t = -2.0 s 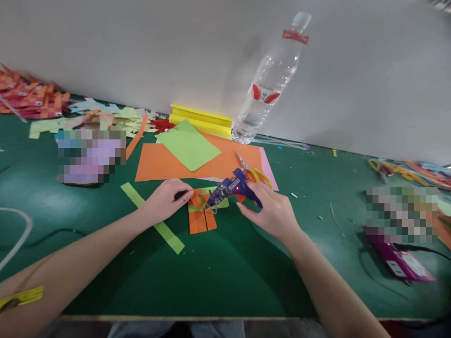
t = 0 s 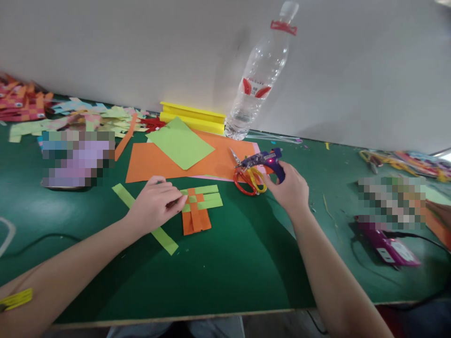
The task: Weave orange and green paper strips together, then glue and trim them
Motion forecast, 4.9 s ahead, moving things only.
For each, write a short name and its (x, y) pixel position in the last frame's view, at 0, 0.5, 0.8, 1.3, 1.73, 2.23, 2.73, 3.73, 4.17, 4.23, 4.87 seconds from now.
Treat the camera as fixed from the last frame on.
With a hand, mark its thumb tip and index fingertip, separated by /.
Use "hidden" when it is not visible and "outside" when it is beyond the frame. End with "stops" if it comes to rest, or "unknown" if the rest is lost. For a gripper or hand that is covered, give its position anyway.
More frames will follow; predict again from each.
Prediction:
blue hot glue gun: (265, 161) (264, 161) (264, 160) (267, 160) (279, 159) (294, 168) stops
red and yellow handled scissors: (247, 177) (247, 177) (247, 177) (247, 177) (247, 177) (247, 177) (246, 173) (251, 167) (239, 176) (242, 175) (240, 191)
left hand: (185, 197)/(173, 211) (196, 233)/(197, 231) (195, 236)/(195, 233) (194, 233)/(192, 235) (194, 222)/(184, 230) (196, 229)/(183, 236) (200, 237)/(200, 232) (200, 236)/(199, 234) (198, 233)/(197, 231) stops
right hand: (265, 175)/(276, 163) (264, 175)/(274, 163) (265, 175)/(275, 163) (266, 173)/(278, 164) (273, 170)/(289, 164) (289, 173)/(304, 176) (257, 178)/(261, 177) (248, 187)/(248, 176) (247, 191)/(246, 176) (246, 190)/(246, 180) (257, 194)/(245, 187)

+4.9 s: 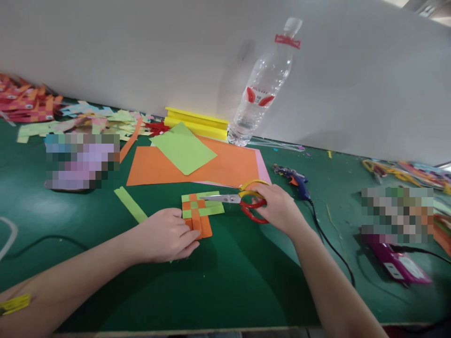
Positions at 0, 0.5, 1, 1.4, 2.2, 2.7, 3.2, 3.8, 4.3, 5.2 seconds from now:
red and yellow handled scissors: (243, 200) (237, 207) (237, 209) (238, 208) (238, 208) (239, 210) (240, 209) (250, 193) (246, 193) (247, 197)
left hand: (197, 241)/(197, 238) (196, 242)/(194, 240) (196, 243)/(193, 239) (197, 244)/(194, 241) (197, 243)/(195, 241) (196, 243)/(194, 242) (197, 243)/(194, 242) (197, 243)/(197, 242) (197, 242)/(195, 242) (197, 240)/(189, 243)
right hand: (259, 202)/(247, 194) (253, 205)/(244, 202) (254, 206)/(244, 204) (255, 205)/(245, 203) (259, 206)/(246, 204) (259, 207)/(246, 205) (261, 208)/(248, 205) (253, 199)/(259, 187) (256, 195)/(256, 188) (227, 220)/(210, 214)

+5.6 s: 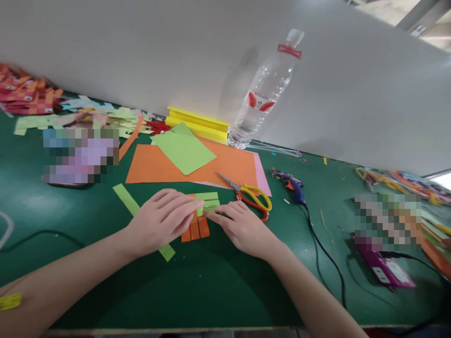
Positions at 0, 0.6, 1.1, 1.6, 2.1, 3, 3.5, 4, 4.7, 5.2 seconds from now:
blue hot glue gun: (291, 182) (291, 182) (290, 182) (270, 176) (239, 187) (231, 191) (230, 191) (231, 191) (233, 191) (240, 190)
left hand: (191, 214)/(201, 208) (188, 207)/(196, 211) (187, 208)/(197, 212) (183, 206)/(196, 211) (187, 206)/(195, 209) (187, 209)/(195, 215) stops
right hand: (223, 222)/(205, 214) (263, 190)/(254, 182) (295, 192)/(299, 190) (276, 188)/(280, 177) (245, 203)/(250, 185) (247, 205)/(241, 189) (246, 205)/(240, 188) (248, 203)/(242, 189) (250, 204)/(245, 188) (253, 202)/(250, 185)

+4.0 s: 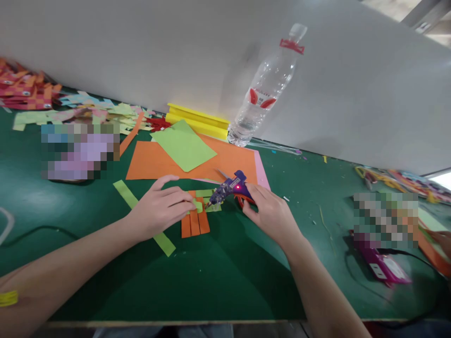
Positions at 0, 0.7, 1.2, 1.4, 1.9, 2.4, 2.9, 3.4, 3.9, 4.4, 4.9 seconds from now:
blue hot glue gun: (232, 188) (234, 188) (241, 186) (250, 182) (258, 183) (275, 177) (292, 178) stops
red and yellow handled scissors: (243, 199) (243, 199) (243, 199) (243, 199) (243, 199) (243, 199) (243, 199) (243, 199) (252, 194) (252, 196) (251, 198)
left hand: (188, 206)/(195, 211) (189, 207)/(195, 211) (189, 207)/(196, 211) (189, 208)/(197, 211) (190, 206)/(204, 202) (188, 208)/(200, 208) (190, 210)/(204, 209) (192, 213)/(206, 210) (193, 214)/(205, 214) (193, 215)/(203, 217) (190, 205)/(193, 206)
right hand: (248, 200)/(242, 186) (250, 201)/(245, 185) (254, 199)/(251, 181) (260, 196)/(260, 177) (268, 195)/(267, 178) (279, 190)/(282, 175) (293, 185)/(302, 183) (294, 184)/(302, 178) (256, 207)/(262, 201) (263, 212)/(265, 210) (265, 211)/(266, 209)

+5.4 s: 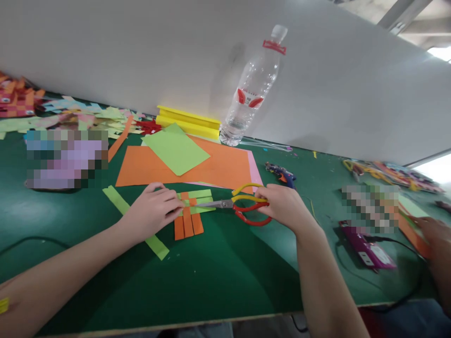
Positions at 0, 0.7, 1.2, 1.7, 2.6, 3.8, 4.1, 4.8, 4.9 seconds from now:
red and yellow handled scissors: (240, 204) (237, 205) (245, 201) (237, 203) (237, 202) (244, 200) (251, 196) (253, 203) (261, 202)
right hand: (262, 204)/(261, 203) (261, 205)/(255, 203) (267, 201)/(261, 197) (258, 198)/(255, 198) (258, 196)/(256, 197) (268, 198)/(263, 198) (275, 199)/(271, 197) (269, 206)/(272, 201) (269, 197)/(274, 197)

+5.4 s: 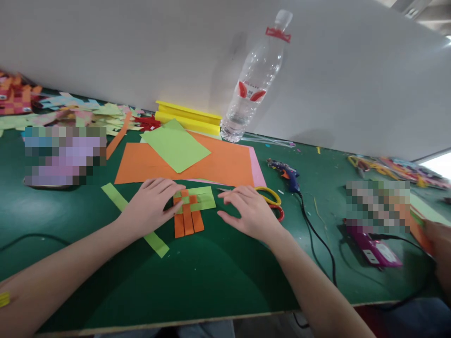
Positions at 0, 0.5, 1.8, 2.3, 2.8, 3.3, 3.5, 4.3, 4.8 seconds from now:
left hand: (183, 202)/(185, 192) (189, 217)/(191, 193) (190, 223)/(198, 204) (189, 222)/(198, 203) (189, 223)/(197, 207) (188, 222)/(197, 211) stops
right hand: (221, 211)/(224, 205) (215, 214)/(214, 202) stops

